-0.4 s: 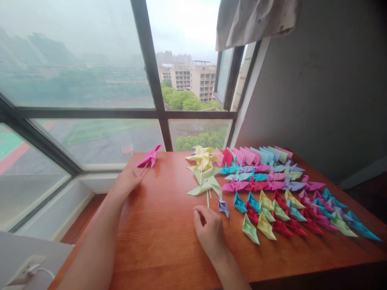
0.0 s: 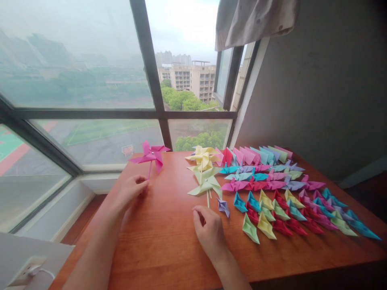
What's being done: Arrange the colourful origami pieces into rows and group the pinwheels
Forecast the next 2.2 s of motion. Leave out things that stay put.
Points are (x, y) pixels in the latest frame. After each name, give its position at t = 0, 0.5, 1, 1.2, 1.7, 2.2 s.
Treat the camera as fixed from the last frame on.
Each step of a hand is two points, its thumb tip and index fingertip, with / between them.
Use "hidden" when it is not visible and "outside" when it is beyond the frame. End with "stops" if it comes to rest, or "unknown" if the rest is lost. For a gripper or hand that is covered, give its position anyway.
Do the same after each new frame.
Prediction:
pink paper pinwheel: (152, 155) (192, 159) (203, 168) stops
left hand: (152, 183)/(150, 186) (198, 194)/(193, 196) (210, 198)/(204, 195) (209, 199)/(204, 195) (199, 206)/(200, 206) (197, 213)/(199, 215)
right hand: (198, 212)/(191, 214) (204, 209)/(200, 202) (205, 210)/(200, 201) (205, 210)/(199, 202) (215, 208)/(210, 199) (219, 208)/(212, 202)

